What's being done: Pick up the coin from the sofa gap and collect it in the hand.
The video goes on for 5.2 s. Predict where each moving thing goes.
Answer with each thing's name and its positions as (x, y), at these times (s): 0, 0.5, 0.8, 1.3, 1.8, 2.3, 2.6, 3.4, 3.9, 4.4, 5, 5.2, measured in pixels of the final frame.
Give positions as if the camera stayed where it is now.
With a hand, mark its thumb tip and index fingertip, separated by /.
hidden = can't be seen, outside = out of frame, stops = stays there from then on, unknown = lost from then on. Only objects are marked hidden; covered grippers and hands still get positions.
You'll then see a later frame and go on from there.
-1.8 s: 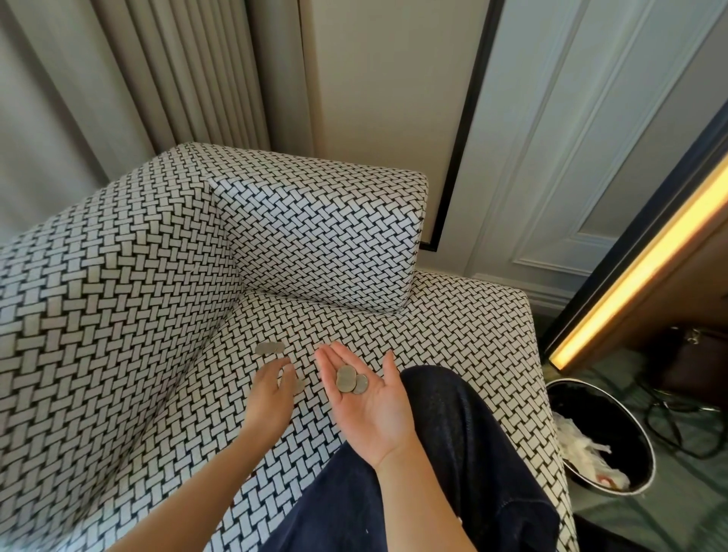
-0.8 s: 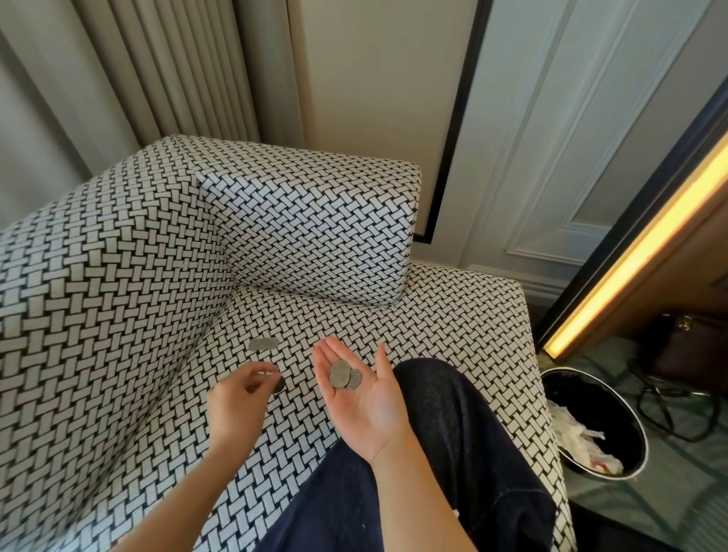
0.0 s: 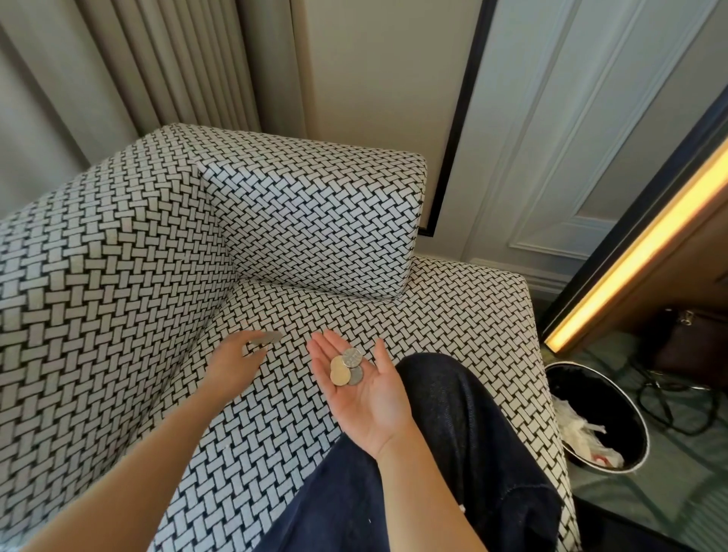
bunch of silver coins: (346, 369) (342, 369) (342, 371) (338, 375) (336, 377) (341, 373) (340, 373) (339, 373) (337, 374) (339, 374) (390, 340) (437, 289)
silver coin: (258, 339) (276, 348) (289, 354) (313, 367) hidden hidden hidden hidden hidden hidden hidden hidden
silver coin: (270, 338) (270, 338) (270, 338) (270, 338) (270, 338) hidden hidden (336, 379) hidden hidden hidden hidden
silver coin: (276, 336) (276, 336) (276, 336) (276, 336) (276, 336) (276, 336) (276, 336) hidden hidden (296, 361) hidden hidden
left hand: (265, 344)/(274, 331) (254, 374)/(260, 361) (235, 393)/(248, 386) (315, 353)/(318, 351) (293, 348)/(305, 344) (285, 366)/(281, 326) (262, 380)/(267, 366) (318, 341)/(319, 318) (278, 360)/(282, 327) (291, 353)/(291, 345) (362, 305)/(381, 299) (355, 226)/(373, 210)
right hand: (371, 336)/(321, 341) (370, 337)/(321, 344) (368, 338)/(320, 344) (348, 346)/(312, 355) (342, 354)/(312, 356) (342, 353)/(314, 349) (347, 350)/(315, 348) (350, 350)/(313, 353) (347, 347)/(312, 353) (347, 350)/(317, 350) (394, 322)/(371, 316) (442, 269)/(418, 263)

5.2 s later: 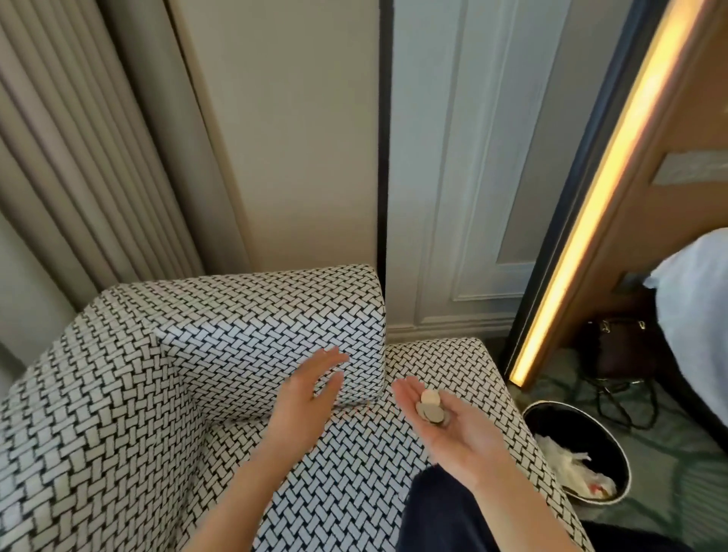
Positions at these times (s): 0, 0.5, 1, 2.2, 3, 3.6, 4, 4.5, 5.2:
bunch of silver coins: (431, 407) (388, 294) (347, 279) (342, 271) (329, 275) (322, 283) stops
left hand: (343, 370)/(354, 349) (301, 268)/(299, 264) (296, 273)/(300, 277) (300, 282)/(301, 279) (299, 282)/(301, 279) (299, 282)/(300, 279) (299, 282)/(299, 277) (298, 282)/(300, 278) (313, 277)/(303, 269)
right hand: (431, 389)/(406, 385) (388, 263)/(362, 278) (338, 250)/(327, 276) (329, 252)/(335, 275) (337, 257)/(335, 264) (348, 237)/(330, 243) (324, 239)/(305, 263) (324, 241)/(306, 259) (401, 250)/(384, 260)

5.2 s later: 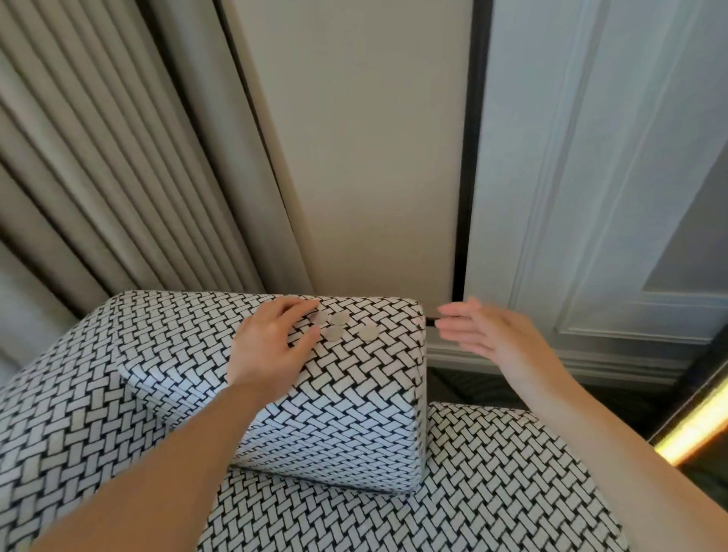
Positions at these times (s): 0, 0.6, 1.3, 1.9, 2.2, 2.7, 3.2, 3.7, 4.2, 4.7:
silver coin: hidden hidden (445, 494) (445, 494) (445, 494) (445, 494) (445, 494) (436, 445) (427, 391) (416, 332)
silver coin: (332, 332) (360, 268) (462, 37) hidden hidden hidden (323, 254) (334, 327) (379, 423) (343, 359)
left hand: (318, 322)/(318, 301) (358, 324)/(343, 316) (457, 53)/(455, 79) unknown
right hand: (460, 299)/(431, 308) (549, 224)/(524, 233) outside unknown

